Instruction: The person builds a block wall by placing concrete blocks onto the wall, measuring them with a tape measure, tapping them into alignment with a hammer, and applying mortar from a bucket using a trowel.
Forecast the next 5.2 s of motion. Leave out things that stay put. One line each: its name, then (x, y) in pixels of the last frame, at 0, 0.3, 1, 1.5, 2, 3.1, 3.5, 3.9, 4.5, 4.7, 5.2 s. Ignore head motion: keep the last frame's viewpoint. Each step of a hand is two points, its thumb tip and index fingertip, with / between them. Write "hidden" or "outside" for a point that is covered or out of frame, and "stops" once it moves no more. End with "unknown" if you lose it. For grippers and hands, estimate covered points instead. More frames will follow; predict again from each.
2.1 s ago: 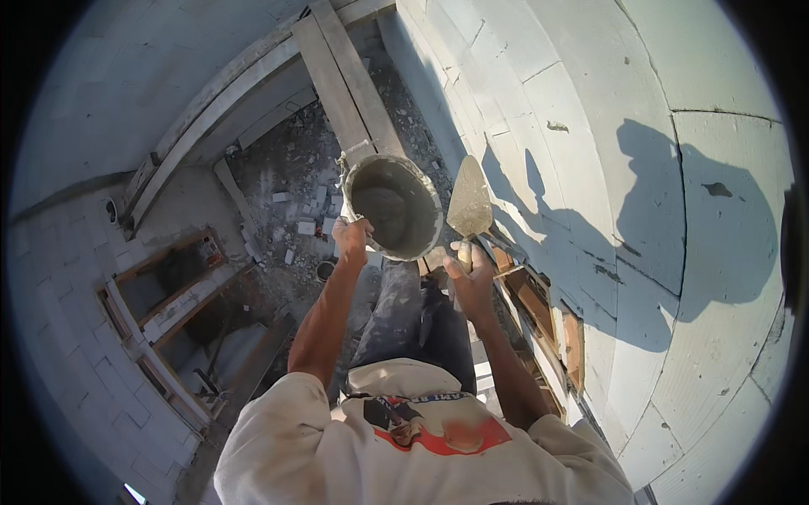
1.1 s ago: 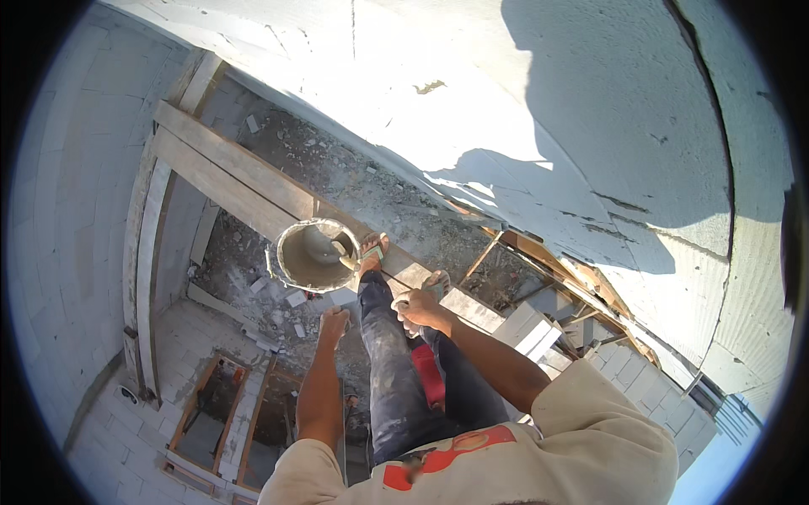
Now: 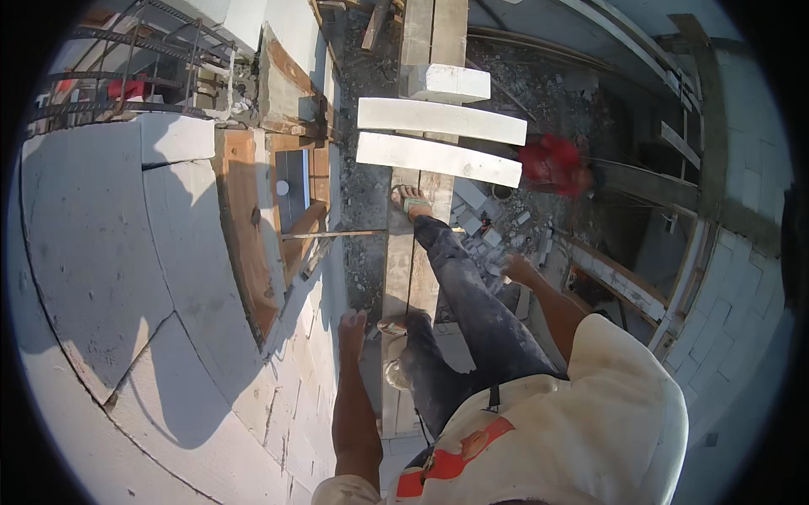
long white concrete block: (439, 159) (439, 159) (431, 192) (433, 220) (397, 330) hidden hidden hidden hidden hidden hidden
left hand: (364, 313)/(356, 309) (346, 145)/(344, 150) (356, 155)/(360, 159) (346, 239)/(351, 245) (340, 474)/(328, 448) unknown
right hand: (504, 269)/(503, 266) (527, 172)/(529, 177) (520, 167)/(514, 178) (528, 172)/(521, 171) (547, 219)/(509, 176) unknown

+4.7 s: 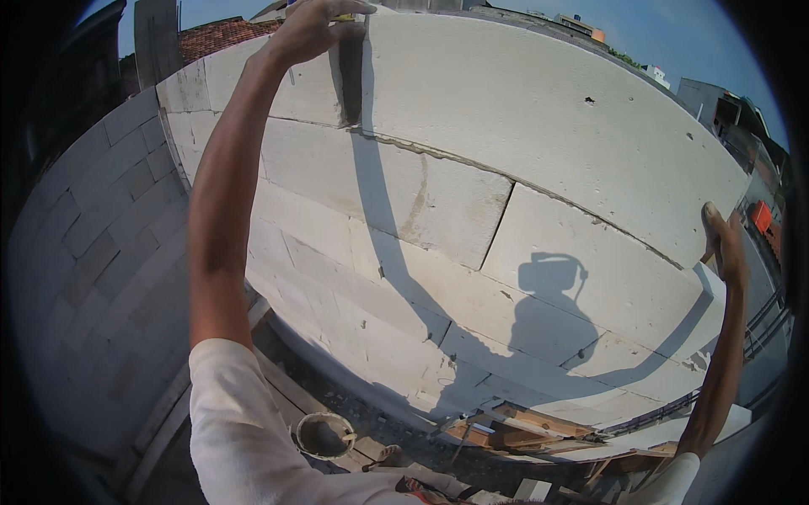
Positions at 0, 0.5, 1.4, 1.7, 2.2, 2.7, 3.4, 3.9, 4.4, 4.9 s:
long white concrete block: (556, 111) (535, 103) (534, 124) (545, 119) (540, 119) (543, 121) (547, 117) (608, 146) stops
left hand: (350, 29)/(355, 18) (340, 33)/(328, 11) (331, 30)/(337, 9) (321, 27)/(334, 9) (312, 27)/(323, 8) (317, 26)/(327, 7) (341, 33)/(349, 3) (340, 389)/(331, 388) (405, 452)/(395, 445) (412, 483)/(401, 477)
right hand: (713, 209)/(713, 203) (702, 196)/(707, 191) (700, 196)/(703, 195) (693, 199)/(688, 184) (692, 199)/(686, 193) (693, 198)/(687, 200) (720, 204)/(714, 202) (476, 501)/outside (662, 459)/(661, 465) (685, 421)/(683, 423)

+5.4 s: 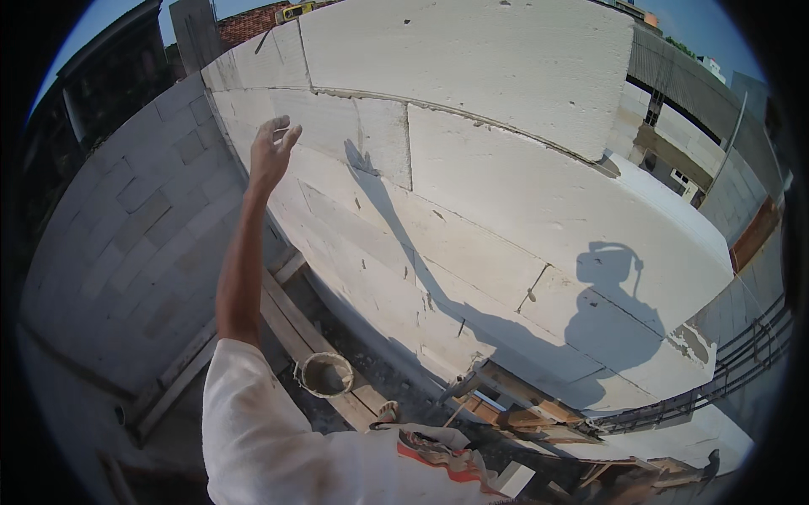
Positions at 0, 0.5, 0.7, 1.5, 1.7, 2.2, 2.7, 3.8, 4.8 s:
claw hammer: (702, 471) (721, 328) (706, 251) (675, 241) (669, 224) hidden outside outside outside
yellow tape measure: (296, 11) (296, 11) (296, 11) (296, 11) (296, 11) (296, 11) (296, 11) (236, 83) (450, 334)
left hand: (298, 127)/(285, 120) (327, 13)/(320, 4) (335, 12)/(327, 5) (336, 7)/(330, 2) (337, 11)/(329, 5) (340, 10)/(327, 6) (334, 8)/(326, 1) (241, 97)/(261, 98) (452, 357)/(476, 323)
right hand: (669, 462)/(669, 458) (697, 360)/(725, 339) (684, 262)/(704, 232) (664, 237)/(676, 227) (649, 230)/(679, 212) unknown

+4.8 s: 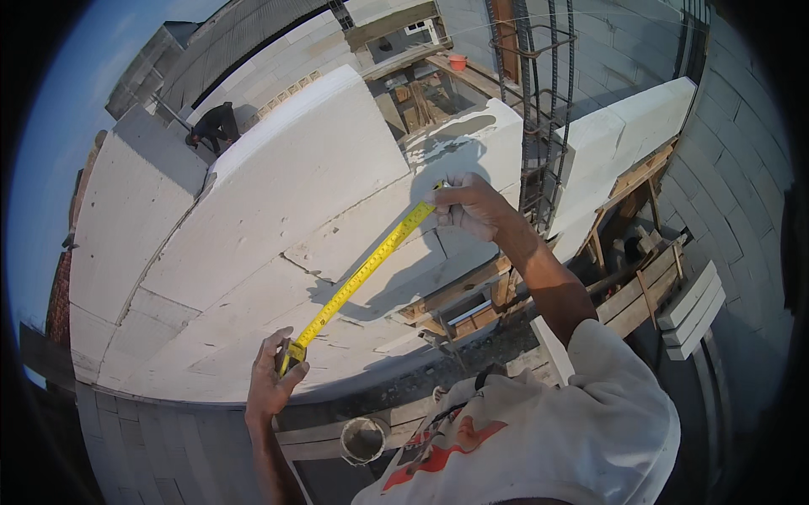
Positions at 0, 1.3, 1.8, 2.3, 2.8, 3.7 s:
yellow tape measure: (292, 356) (181, 267) (180, 266) (180, 264) (178, 259) (262, 329)
left hand: (304, 367)/(292, 334) (192, 274)/(181, 246) (195, 271)/(183, 241) (199, 266)/(187, 234) (195, 252)/(186, 226) (286, 337)/(258, 298)
right hand: (437, 196)/(439, 192) (385, 75)/(384, 79) (388, 71)/(387, 77) (394, 70)/(391, 73) (402, 67)/(403, 71) (458, 138)/(453, 133)

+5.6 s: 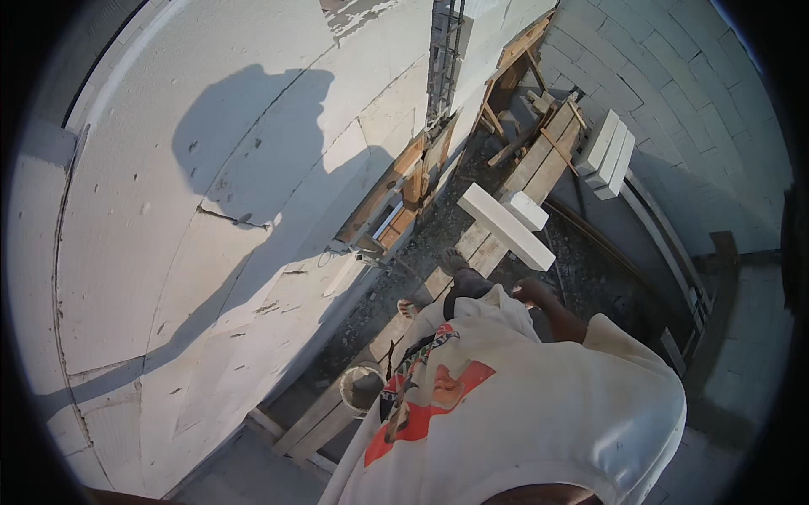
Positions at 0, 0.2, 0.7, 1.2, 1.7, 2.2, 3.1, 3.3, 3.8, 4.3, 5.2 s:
short white block offcut: (526, 211) (526, 211) (526, 211) (526, 211) (521, 209) (510, 184) (380, 341) (378, 355) (402, 369) (404, 376) (389, 388)
right hand: (512, 296)/(517, 292) (507, 289)/(515, 290) (519, 249)/(525, 245) (526, 220)/(533, 197) (528, 221)/(529, 197) (521, 198)/(532, 167) (399, 322)/(382, 291) (400, 330)/(352, 313) (380, 342)/(379, 339) (371, 355)/(364, 353) (357, 375)/(355, 375)

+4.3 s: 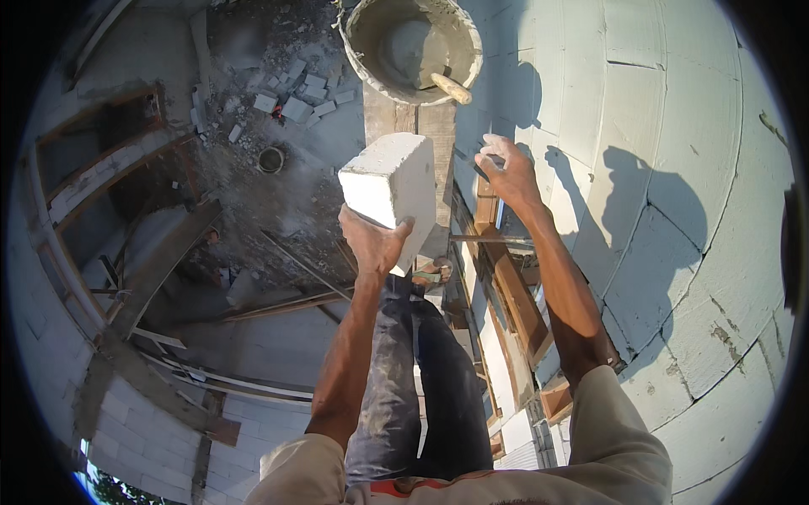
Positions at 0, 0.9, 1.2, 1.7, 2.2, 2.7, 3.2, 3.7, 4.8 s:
mortar bucket: (412, 45) (408, 52) (444, 57) (457, 70) (414, 57) (412, 46) stops
mortar trowel: (442, 78) (421, 51) (449, 37) (464, 98) (432, 72) (481, 125) (474, 155) (472, 175) (462, 89)
short white block offcut: (392, 196) (397, 140) (397, 140) (397, 140) (397, 140) (414, 144) (431, 177) (438, 175) (478, 402)
left hand: (406, 222)/(365, 199) (375, 79)/(362, 77) (409, 81)/(398, 72) (428, 90)/(417, 68) (372, 61)/(368, 56) (411, 182)/(389, 130) (406, 215)/(378, 168) (414, 211)/(376, 165) (384, 370)/(340, 281)
right hand: (479, 155)/(488, 138) (458, 66)/(461, 62) (486, 62)/(479, 54) (477, 116)/(480, 108) (457, 105)/(472, 93) (486, 160)/(499, 153) (485, 197)/(491, 187) (481, 239)/(490, 222) (514, 286)/(484, 227)

